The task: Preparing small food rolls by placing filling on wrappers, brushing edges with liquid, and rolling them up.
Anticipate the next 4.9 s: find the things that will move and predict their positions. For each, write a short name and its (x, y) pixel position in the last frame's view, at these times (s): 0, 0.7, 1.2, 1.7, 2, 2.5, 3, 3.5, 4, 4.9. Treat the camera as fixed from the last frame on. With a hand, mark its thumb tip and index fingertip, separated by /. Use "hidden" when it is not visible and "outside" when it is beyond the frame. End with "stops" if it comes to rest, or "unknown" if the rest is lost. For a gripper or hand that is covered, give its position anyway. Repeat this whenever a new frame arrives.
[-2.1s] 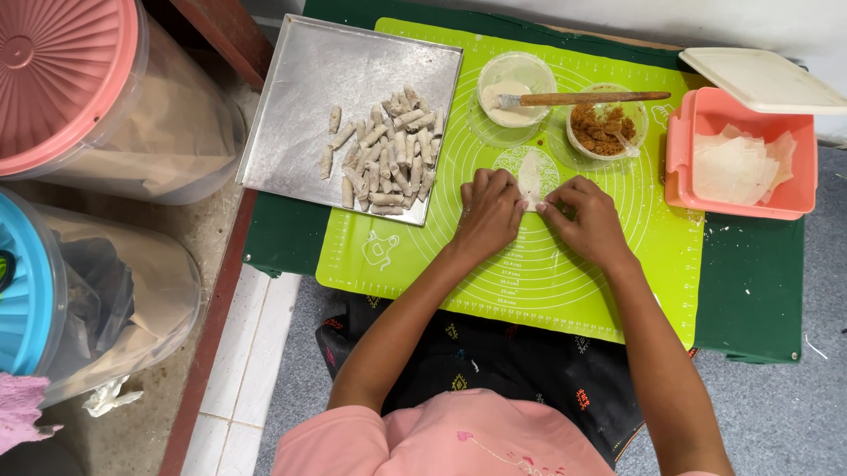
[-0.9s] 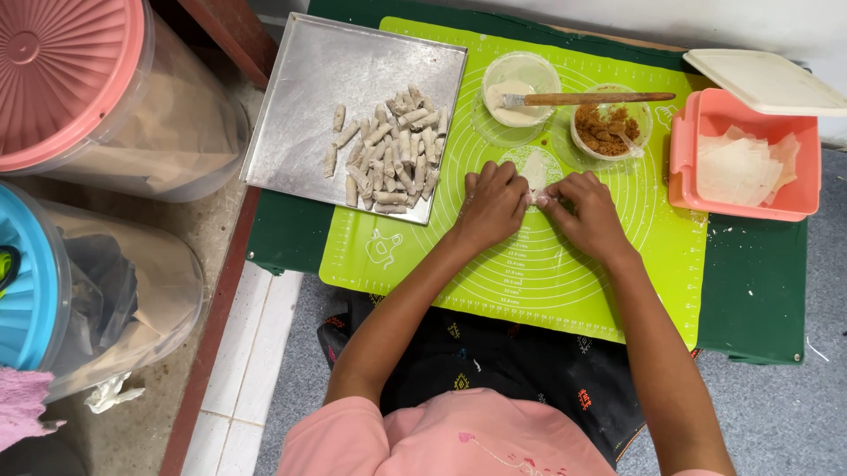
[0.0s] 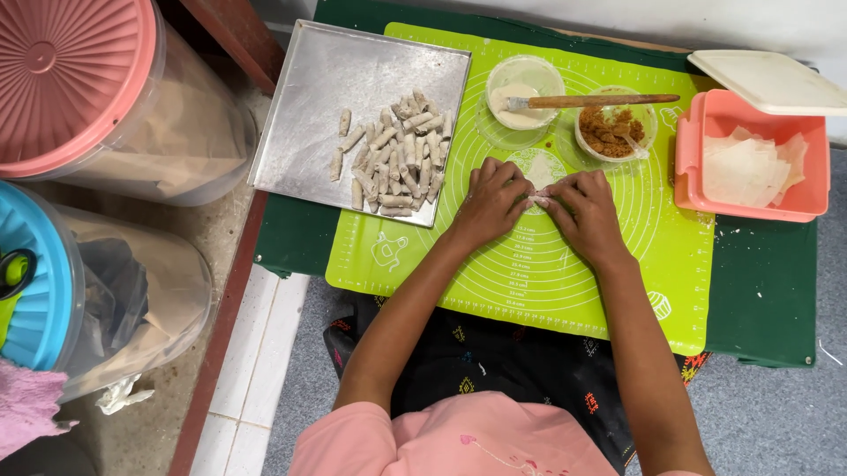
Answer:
small rolled pastry wrapper with filling: (539, 194) (541, 196) (541, 195) (541, 193) (543, 192) (544, 191) (543, 193) (544, 193) (543, 192) (539, 174)
left hand: (527, 201)/(527, 196) (530, 197)/(530, 197) (531, 194)/(530, 193) (532, 199)/(527, 189) (530, 192)/(530, 190) (527, 190)/(532, 189) (532, 193)/(531, 189) (530, 192)/(532, 189) (531, 193)/(530, 189) (524, 178)/(522, 178)
right hand: (545, 200)/(545, 194) (543, 202)/(547, 193) (539, 205)/(544, 189) (545, 193)/(547, 188) (542, 192)/(544, 186) (545, 192)/(545, 184) (544, 193)/(545, 186) (544, 192)/(546, 185) (544, 190)/(546, 184) (565, 178)/(571, 171)

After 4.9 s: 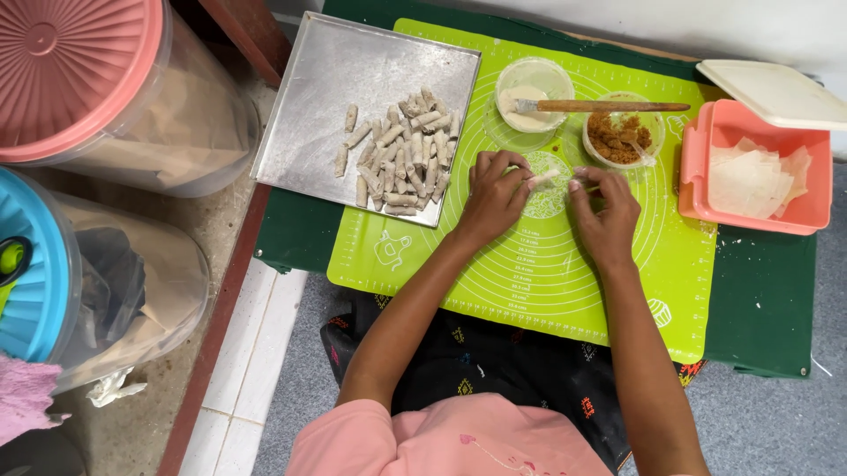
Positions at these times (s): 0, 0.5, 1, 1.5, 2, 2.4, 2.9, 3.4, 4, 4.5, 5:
small rolled pastry wrapper with filling: (544, 178) (535, 166) (418, 144) (437, 146) stops
thin white triangular wrapper: (746, 182) (746, 182) (746, 182) (746, 182) (746, 182) (746, 182) (746, 182) (758, 173) (754, 187) (563, 208) (549, 205)
left hand: (531, 182)/(529, 182) (514, 188)/(505, 168) (403, 180)/(387, 167) (403, 179)/(383, 165) (545, 206)/(534, 207) (677, 204)/(666, 201) (731, 189)/(732, 181) (730, 180)/(748, 156) (752, 181)/(747, 150) (547, 213)/(556, 185) (527, 203)/(543, 191)
right hand: (573, 184)/(579, 177) (529, 165)/(548, 157) (402, 152)/(407, 141) (422, 157)/(426, 143) (575, 205)/(584, 200) (708, 195)/(718, 206) (746, 178)/(761, 166) (747, 182)/(762, 180) (783, 167)/(827, 165) (573, 207)/(592, 194) (569, 212)/(577, 206)

